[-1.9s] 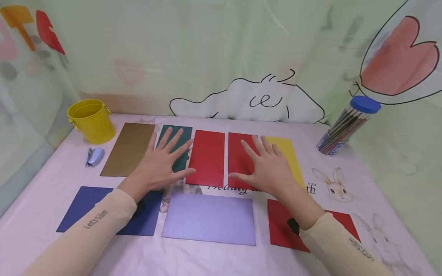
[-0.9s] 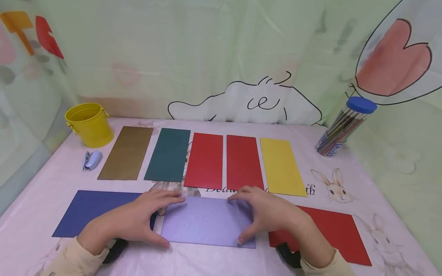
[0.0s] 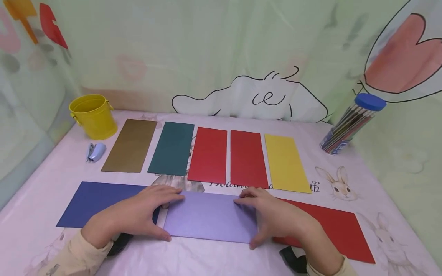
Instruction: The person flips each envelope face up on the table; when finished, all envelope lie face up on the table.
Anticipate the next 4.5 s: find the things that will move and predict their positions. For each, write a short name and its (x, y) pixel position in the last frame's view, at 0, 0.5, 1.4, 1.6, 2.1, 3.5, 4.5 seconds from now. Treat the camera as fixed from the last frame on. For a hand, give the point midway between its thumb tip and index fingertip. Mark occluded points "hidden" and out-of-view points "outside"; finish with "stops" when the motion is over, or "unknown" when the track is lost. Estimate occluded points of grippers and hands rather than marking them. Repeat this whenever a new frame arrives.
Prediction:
lavender envelope: (211, 217) (212, 217) (214, 204) (215, 206) (215, 213) (216, 218) (235, 219)
left hand: (189, 217) (187, 217) (186, 190) (188, 195) (189, 205) (189, 214) (108, 199)
right hand: (249, 224) (253, 225) (258, 195) (259, 195) (257, 206) (256, 212) (182, 208)

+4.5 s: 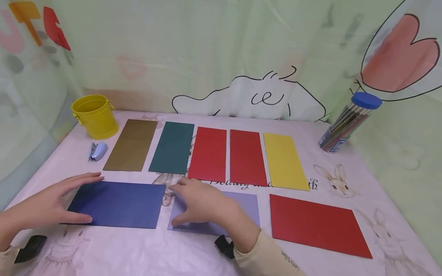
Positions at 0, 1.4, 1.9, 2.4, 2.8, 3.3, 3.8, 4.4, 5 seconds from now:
navy blue envelope: (115, 204) (112, 196) (121, 188) (126, 197) (124, 200) stops
left hand: (110, 197) (93, 196) (97, 173) (109, 177) (111, 185) (109, 187) (134, 184) (228, 186) (294, 224)
right hand: (182, 205) (162, 205) (171, 179) (177, 188) (177, 194) (176, 195) (182, 196) (262, 204) (340, 226)

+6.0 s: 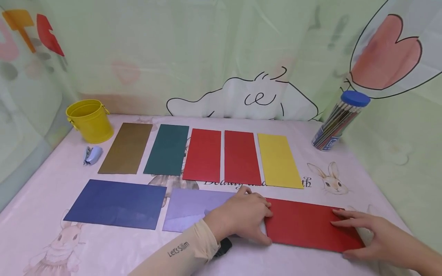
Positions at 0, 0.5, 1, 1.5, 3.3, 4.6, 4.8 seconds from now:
red envelope: (312, 225) (317, 216) (312, 218) (308, 219) (305, 223) stops
left hand: (282, 229) (293, 207) (283, 199) (281, 206) (275, 200) (143, 163) (144, 164)
right hand: (346, 238) (365, 214) (356, 200) (343, 206) (319, 198) (186, 166) (185, 171)

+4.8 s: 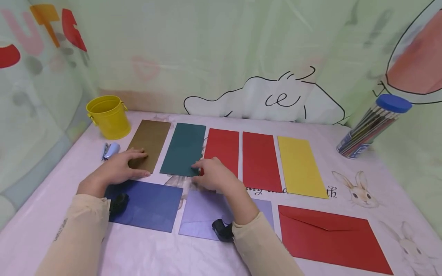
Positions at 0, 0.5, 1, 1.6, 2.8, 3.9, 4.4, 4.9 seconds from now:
golden brown envelope: (148, 144) (150, 132) (149, 137) (150, 144) stops
dark green envelope: (184, 150) (184, 150) (184, 150) (184, 150) (184, 150) (188, 153) (186, 148) (179, 137)
left hand: (160, 163) (154, 136) (142, 143) (145, 155) (187, 160) (197, 174) (198, 171) (190, 145)
right hand: (202, 173) (205, 176) (205, 175) (205, 175) (205, 176) (229, 173) stops

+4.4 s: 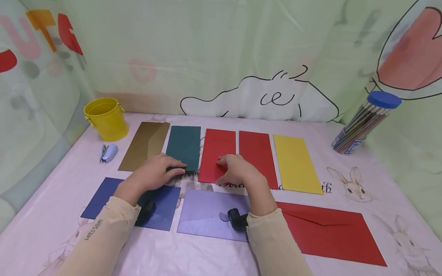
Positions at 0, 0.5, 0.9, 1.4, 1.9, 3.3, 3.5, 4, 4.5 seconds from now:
dark green envelope: (182, 148) (175, 137) (177, 137) (180, 147) stops
left hand: (195, 170) (186, 144) (179, 146) (178, 156) (179, 164) (227, 170) (229, 176) (230, 179) (232, 175)
right hand: (227, 173) (227, 173) (227, 173) (227, 173) (227, 173) (251, 170) (255, 170) (257, 173) (257, 173)

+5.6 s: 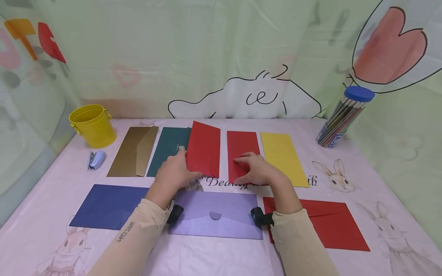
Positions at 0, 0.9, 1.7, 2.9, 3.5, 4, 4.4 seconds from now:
red envelope: (244, 151) (244, 151) (244, 151) (244, 151) (246, 159) (245, 160) (244, 156)
left hand: (204, 164) (206, 169) (208, 169) (258, 174) (255, 187) (256, 185) (255, 181)

